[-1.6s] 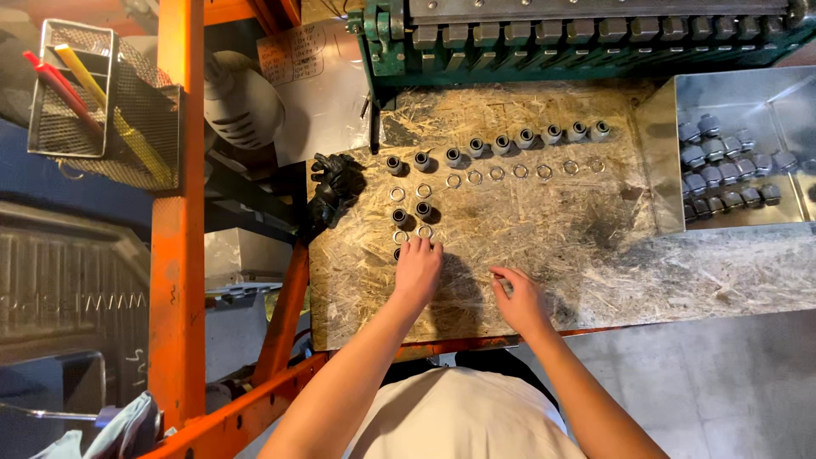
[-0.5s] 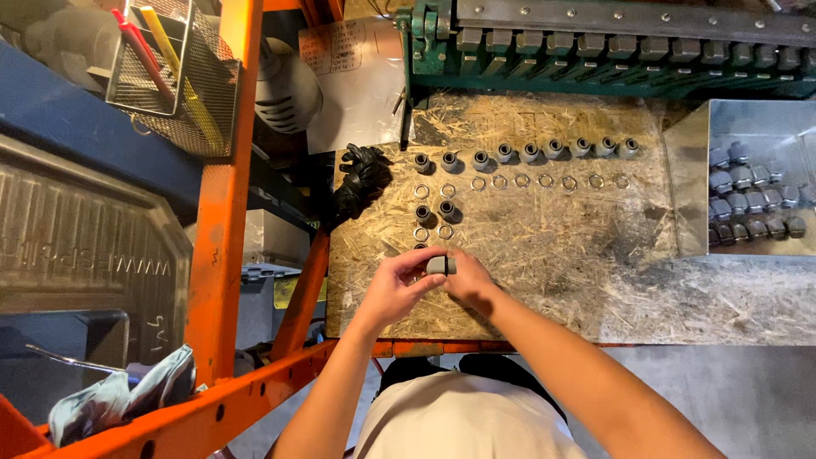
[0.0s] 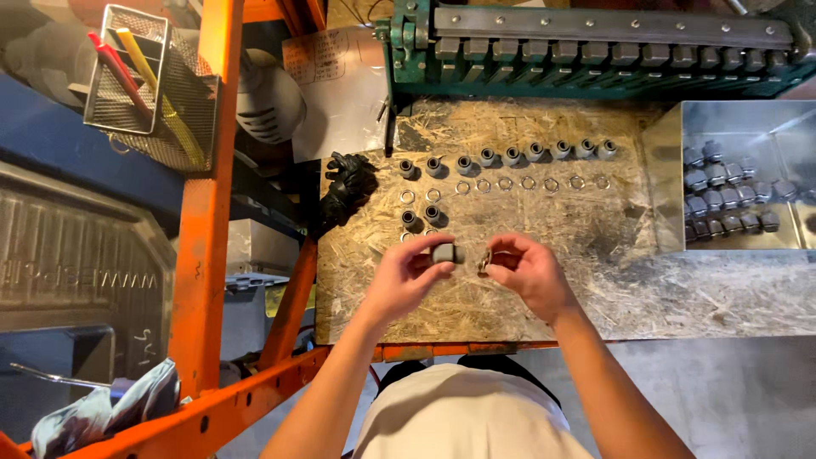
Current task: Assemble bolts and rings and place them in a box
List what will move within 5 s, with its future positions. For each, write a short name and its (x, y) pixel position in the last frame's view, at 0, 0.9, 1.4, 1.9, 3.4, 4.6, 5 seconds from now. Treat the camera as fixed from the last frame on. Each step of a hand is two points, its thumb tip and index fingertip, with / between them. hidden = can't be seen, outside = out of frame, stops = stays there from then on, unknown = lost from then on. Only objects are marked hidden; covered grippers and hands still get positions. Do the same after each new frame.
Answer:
grey hex bolt fitting: (445, 254) (460, 248) (456, 242) (458, 227) (463, 219) (473, 228) (477, 236)
thin metal ring: (485, 263) (478, 250) (474, 240) (474, 225) (481, 219) (491, 228) (495, 235)
left hand: (453, 268)/(452, 239) (469, 261)/(469, 229) (469, 257)/(467, 222) (470, 244)/(467, 208) (475, 241)/(470, 199) (480, 246)/(473, 205) (488, 253)/(485, 214)
right hand: (485, 271)/(488, 248) (480, 271)/(478, 240) (473, 258)/(470, 225) (487, 244)/(480, 213) (496, 237)/(487, 207) (513, 229)/(492, 215) (500, 225)/(490, 211)

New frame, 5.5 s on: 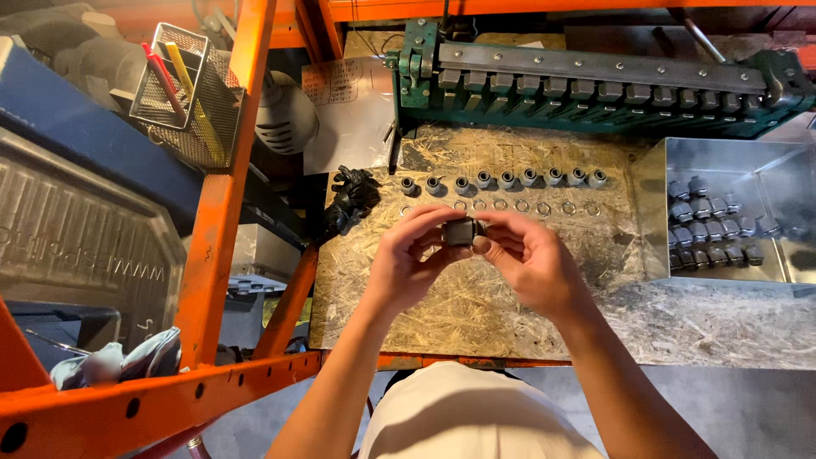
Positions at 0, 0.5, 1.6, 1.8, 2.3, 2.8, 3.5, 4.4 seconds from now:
grey hex bolt fitting: (459, 233) (460, 232) (493, 243) (542, 249) (696, 265) (774, 187) (722, 179) hidden
left hand: (467, 250)/(462, 213) (465, 250)/(459, 212) (486, 263)/(488, 227) (518, 265)/(530, 240) (645, 274)/(657, 261) (549, 304)/(549, 283) (516, 313)/(518, 282) (477, 331)/(483, 312)
right hand: (477, 246)/(476, 216) (476, 240)/(475, 217) (486, 255)/(488, 228) (526, 265)/(529, 245) (650, 286)/(658, 269) (733, 195)/(746, 189) (703, 187)/(713, 181) (522, 278)/(516, 292)

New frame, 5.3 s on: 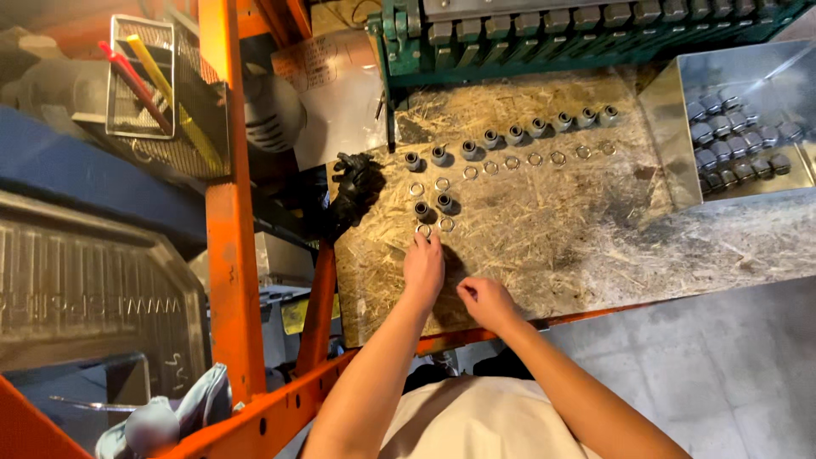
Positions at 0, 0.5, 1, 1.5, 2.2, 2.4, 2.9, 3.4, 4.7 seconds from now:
grey hex bolt fitting: (431, 245) (424, 245) (417, 236) (435, 219) (459, 205) (460, 211) (456, 210) (461, 208) (473, 207)
thin metal ring: (428, 275) (429, 274) (427, 269) (463, 213) (483, 202) (480, 209) (478, 209) (486, 208) (496, 208)
left hand: (433, 249)/(432, 243) (428, 255)/(422, 231) (420, 249)/(413, 226) (437, 229)/(430, 206) (465, 218)/(456, 191) (467, 221)/(459, 193) (462, 223)/(454, 195) (466, 223)/(457, 193) (478, 221)/(471, 190)
right hand: (460, 289)/(458, 290) (421, 283)/(428, 267) (417, 285)/(422, 270) (473, 211)/(460, 201) (482, 223)/(477, 186) (480, 204)/(471, 192) (471, 200)/(461, 196) (491, 202)/(476, 180) (507, 201)/(492, 193)

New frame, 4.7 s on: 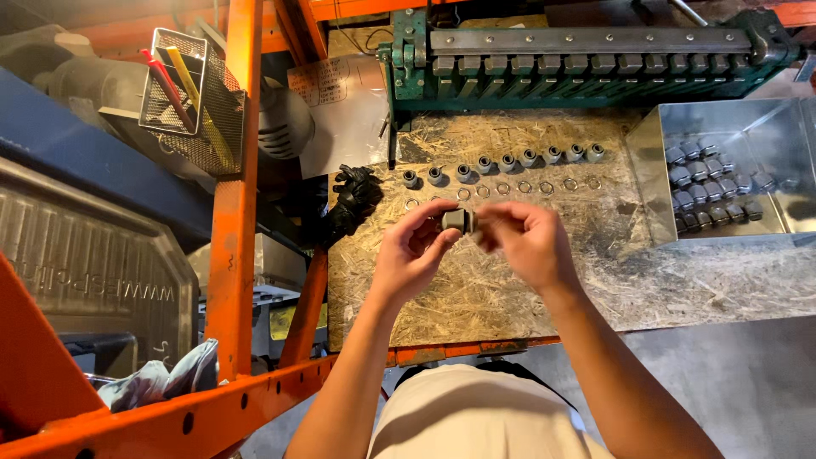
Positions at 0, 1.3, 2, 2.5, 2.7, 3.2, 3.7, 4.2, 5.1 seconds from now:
grey hex bolt fitting: (454, 222) (452, 218) (454, 222) (455, 226) (455, 217) (465, 224) (532, 224) (641, 237) (724, 144)
left hand: (457, 234)/(453, 206) (457, 231)/(451, 202) (459, 234)/(455, 206) (464, 237)/(459, 208) (461, 231)/(454, 202) (467, 242)/(459, 210) (528, 244)/(529, 217) (629, 244)/(632, 227) unknown
right hand: (484, 218)/(473, 210) (470, 224)/(470, 200) (473, 220)/(467, 202) (468, 215)/(463, 207) (464, 220)/(461, 202) (466, 230)/(468, 207) (538, 231)/(537, 215) (630, 254)/(639, 226) (705, 148)/(716, 146)

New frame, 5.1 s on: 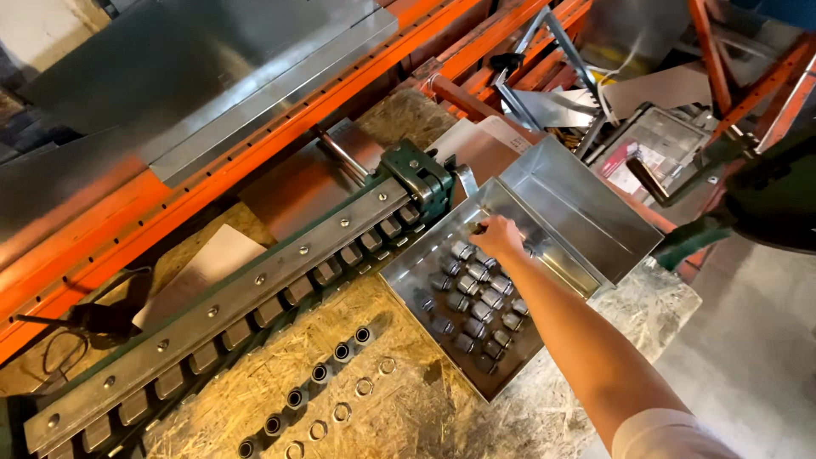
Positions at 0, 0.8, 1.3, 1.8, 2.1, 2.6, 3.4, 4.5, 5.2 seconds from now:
grey hex bolt fitting: (479, 231) (468, 244) stops
right hand: (468, 239)/(477, 227) (493, 227)/(498, 237) (431, 441)/(447, 453) outside outside outside outside outside outside

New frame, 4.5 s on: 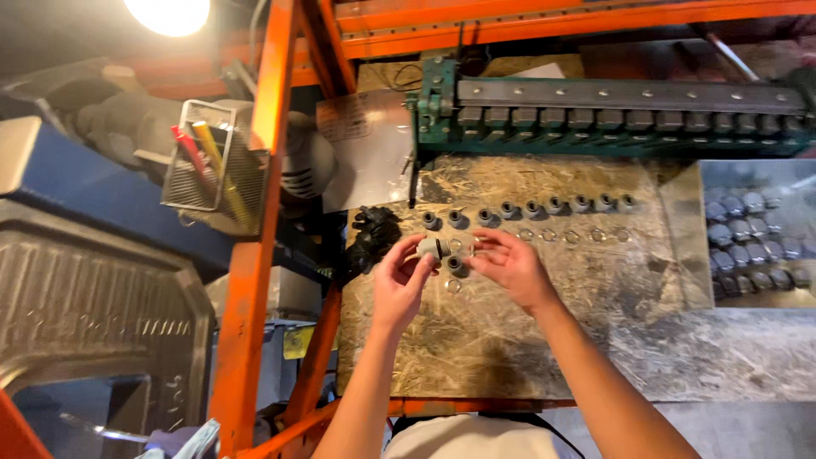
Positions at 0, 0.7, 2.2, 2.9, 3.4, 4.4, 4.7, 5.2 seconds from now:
grey hex bolt fitting: (430, 249) (484, 250) (478, 245) (481, 246) (480, 249) (482, 251) stops
thin metal ring: (467, 250) (509, 254) (499, 248) (502, 249) stops
left hand: (431, 258)/(423, 237) (486, 265)/(480, 236) (482, 264)/(475, 231) (484, 265)/(475, 231) (484, 269)/(475, 234) (485, 266)/(476, 234) stops
right hand: (470, 267)/(471, 237) (506, 277)/(509, 241) (499, 264)/(498, 230) (505, 253)/(499, 225) (498, 267)/(497, 234) (510, 266)/(501, 233) (515, 253)/(498, 240) (511, 261)/(505, 240)

